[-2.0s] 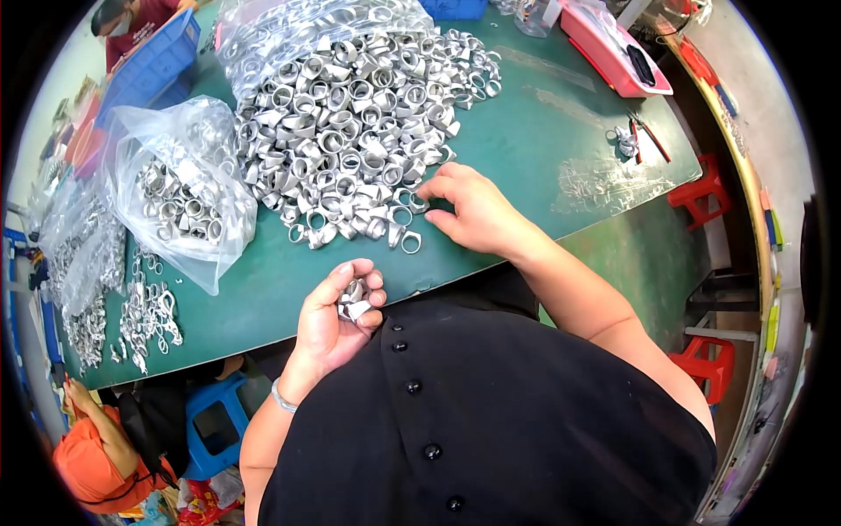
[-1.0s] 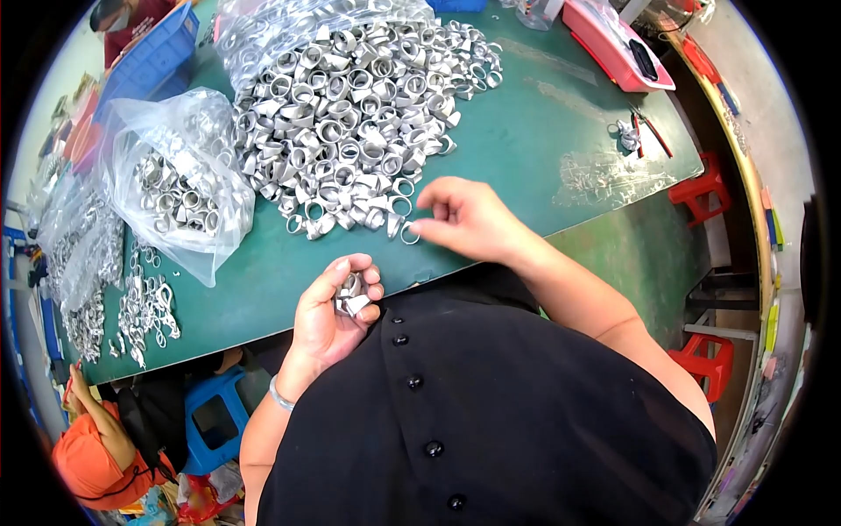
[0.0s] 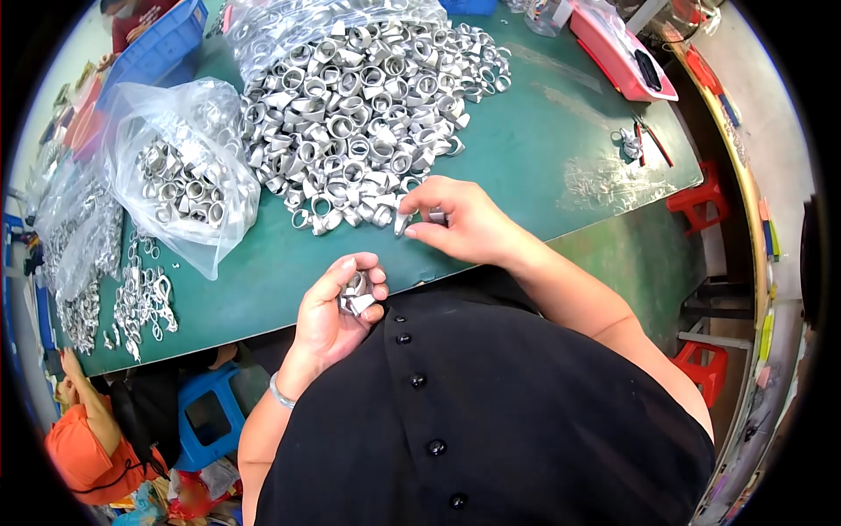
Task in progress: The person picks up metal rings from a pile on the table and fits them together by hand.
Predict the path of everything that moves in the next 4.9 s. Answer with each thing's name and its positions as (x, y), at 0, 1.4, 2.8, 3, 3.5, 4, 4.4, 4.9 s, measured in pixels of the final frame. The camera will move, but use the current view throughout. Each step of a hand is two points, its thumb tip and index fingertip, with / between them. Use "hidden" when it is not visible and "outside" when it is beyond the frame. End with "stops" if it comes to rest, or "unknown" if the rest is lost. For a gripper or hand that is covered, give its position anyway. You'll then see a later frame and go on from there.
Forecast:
handful of silver rings: (356, 295) (355, 295) (206, 248) hidden hidden hidden hidden hidden
handful of silver rings: hidden hidden (411, 189) (424, 187) (387, 209) (448, 184) (429, 195) (405, 210)
left hand: (348, 261)/(367, 261) (348, 260)/(368, 263) (171, 230)/(191, 203) (151, 147)/(149, 136) (183, 175)/(175, 155) (242, 239)/(244, 218) (288, 248)/(296, 234) (353, 254)/(367, 243)
right hand: (413, 231)/(407, 210) (414, 218)/(415, 212) (419, 198)/(421, 198) (428, 190)/(424, 175) (396, 206)/(392, 200) (451, 174)/(435, 165) (392, 204)/(396, 196) (405, 202)/(402, 198)

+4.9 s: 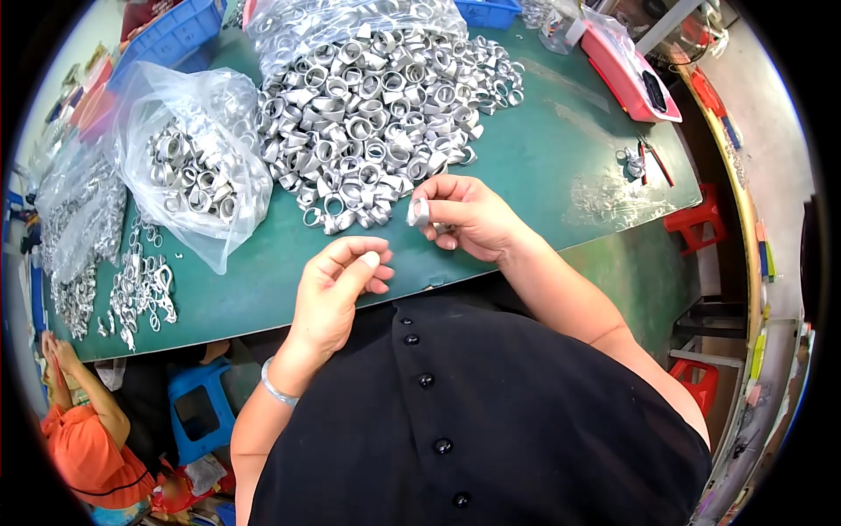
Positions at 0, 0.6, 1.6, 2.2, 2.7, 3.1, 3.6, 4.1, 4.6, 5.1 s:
handful of silver rings: (420, 214) (442, 212) (410, 205) (419, 220) (420, 219) (409, 223) (296, 274) hidden hidden hidden
left hand: (368, 254)/(382, 245) (368, 261)/(382, 251) (359, 268)/(373, 258) (365, 250)/(390, 247) (363, 234)/(411, 239) (359, 229)/(411, 235) (271, 235)/(304, 234) (199, 167)/(200, 151) (224, 237)/(219, 212) (307, 260)/(314, 243)
right hand: (421, 207)/(419, 203) (441, 197)/(421, 189) (413, 207)/(406, 208) (418, 218)/(408, 221) (416, 203)/(404, 210) (404, 215)/(392, 215) (414, 204)/(403, 193) (400, 225)/(401, 216) (365, 223)/(383, 216) (439, 193)/(415, 200)

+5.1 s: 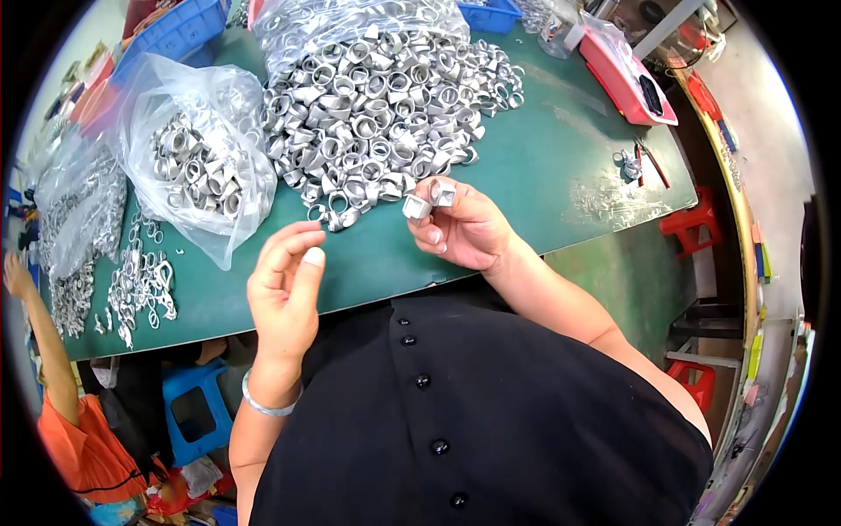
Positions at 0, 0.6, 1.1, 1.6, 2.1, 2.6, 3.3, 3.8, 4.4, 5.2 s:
handful of silver rings: (428, 201) (425, 245) (374, 268) (339, 287) (331, 290) (340, 287) (346, 274) (322, 277) (340, 270) (350, 259)
pair of silver rings: hidden hidden hidden hidden (334, 217) (372, 207) hidden hidden hidden hidden
silver metal ring: hidden hidden hidden hidden hidden hidden hidden hidden (351, 205) (370, 201)
left hand: (314, 253)/(322, 237) (364, 233)/(406, 235) (353, 237)/(390, 238) (322, 252)/(343, 266) (317, 257)/(335, 269) (327, 253)/(350, 252) (321, 237)/(361, 233) (303, 255)/(337, 231) (319, 241)/(342, 231) (328, 232)/(350, 229)
right hand: (445, 189)/(423, 196) (435, 231)/(420, 239) (412, 210)/(401, 201) (362, 226)/(357, 215) (350, 224)/(343, 214) (383, 205)/(370, 197) (374, 254)/(354, 241) (372, 210)/(359, 190) (355, 227)/(356, 216) (388, 202)/(371, 201)

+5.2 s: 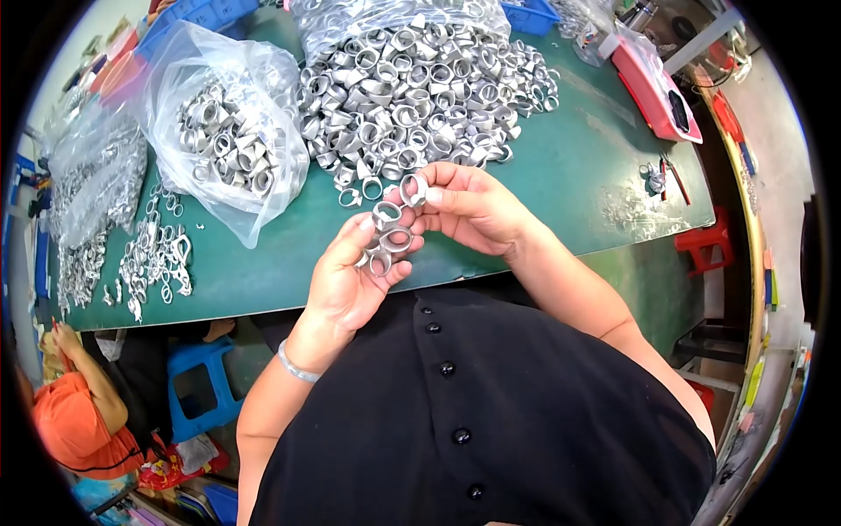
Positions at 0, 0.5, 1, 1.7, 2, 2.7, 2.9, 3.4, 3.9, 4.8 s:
handful of silver rings: (385, 246) (381, 248) (384, 247) (368, 252) (364, 255) (393, 248) (391, 242) (379, 256) (382, 244) hidden
silver metal ring: (413, 189) (409, 218) hidden hidden hidden hidden hidden hidden hidden hidden
left hand: (365, 217)/(387, 216) (363, 225)/(385, 223) (362, 224)/(393, 213) (349, 230)/(365, 223) (344, 234)/(359, 222) (384, 229)/(395, 215) (373, 231)/(384, 220) (361, 213)/(394, 213) (356, 218)/(380, 222) (219, 93)/(220, 79)
right hand: (431, 192)/(413, 189) (427, 229)/(413, 204) (417, 248)/(390, 213) (405, 220)/(405, 192) (402, 218)/(394, 189) (412, 241)/(403, 209) (416, 245)/(404, 193) (410, 264)/(387, 235) (455, 159)/(451, 130) (455, 145)/(449, 135)

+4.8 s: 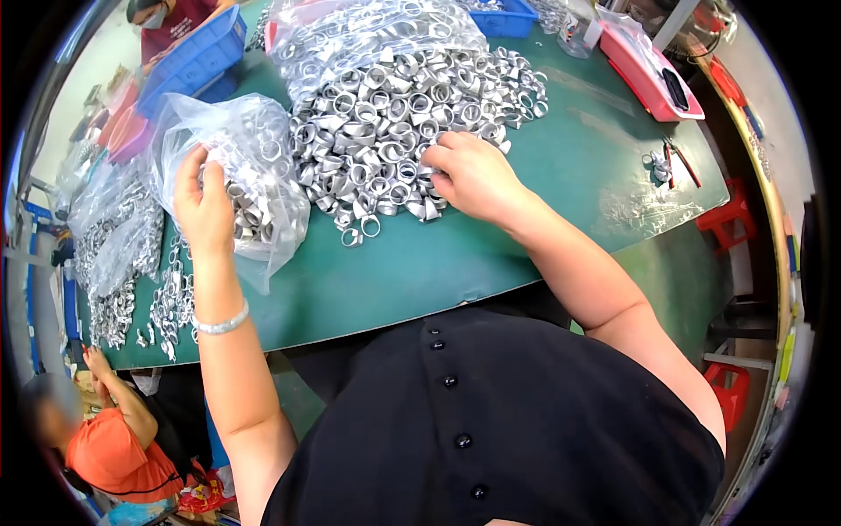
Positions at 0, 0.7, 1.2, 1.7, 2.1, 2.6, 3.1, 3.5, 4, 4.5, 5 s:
handful of silver rings: hidden (405, 226) (404, 235) (394, 240) (378, 243) (380, 265) (382, 256) (382, 261) (392, 262) (367, 268) (356, 269)
silver metal ring: hidden hidden hidden hidden hidden hidden (420, 233) (416, 226) (400, 250) hidden hidden
left hand: (213, 159)/(213, 145) (409, 237)/(399, 215) (404, 253)/(386, 204) (389, 238)/(394, 220) (356, 234)/(384, 224) (373, 250)/(379, 231) (380, 225)/(391, 223) (372, 232)/(394, 233) (369, 226)/(406, 220) (333, 241)/(371, 224) (324, 242)/(360, 224)
right hand: (440, 175)/(433, 165) (428, 228)/(419, 209) (424, 239)/(412, 192) (430, 235)/(411, 207) (450, 196)/(445, 176) (420, 223)/(425, 209) (417, 221)/(410, 212) (427, 207)/(416, 202) (415, 235)/(403, 231) (411, 198)/(413, 180) (413, 193)/(411, 186)

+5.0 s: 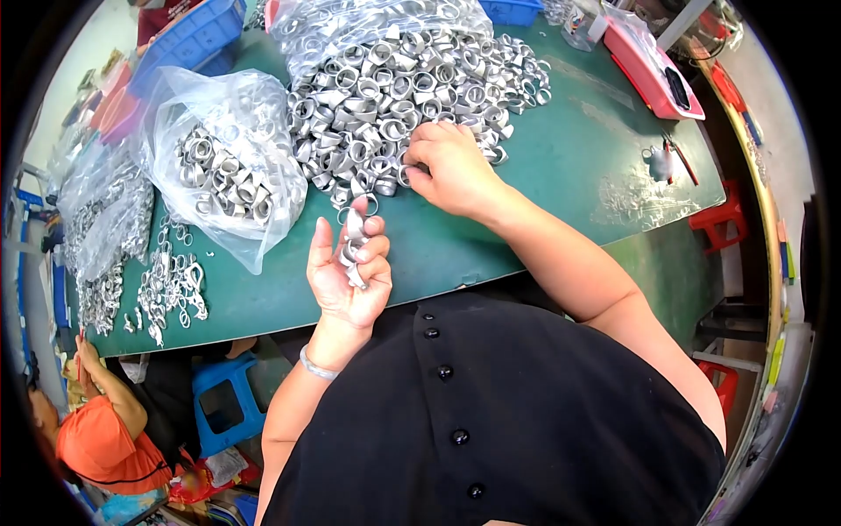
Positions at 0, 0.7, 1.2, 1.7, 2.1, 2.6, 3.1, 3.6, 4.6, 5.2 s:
handful of silver rings: (353, 247) (383, 253) (386, 248) (379, 244) (386, 248) (312, 236) hidden hidden hidden hidden
silver metal ring: hidden (393, 186) (409, 195) (414, 212) (404, 222) hidden hidden hidden hidden hidden
silver metal ring: hidden hidden hidden hidden hidden hidden hidden (493, 162) (467, 200) (426, 212)
silver metal ring: hidden hidden hidden hidden hidden hidden hidden hidden (440, 211) (423, 222)
left hand: (321, 219)/(359, 200) (358, 214)/(383, 206) (401, 245)/(394, 220) (391, 241)/(388, 214) (365, 222)/(392, 206) (295, 209)/(302, 186) (246, 135)/(224, 103) (450, 170)/(452, 158) (438, 215)/(451, 187) (407, 194)/(440, 193)
right hand: (414, 172)/(413, 164) (409, 209)/(407, 195) (431, 211)/(428, 202) (434, 206)/(426, 192) (414, 219)/(406, 207) (458, 178)/(447, 161) (485, 169)/(474, 150) (500, 174)/(502, 154) (476, 196)/(471, 173) (482, 156)/(474, 142)

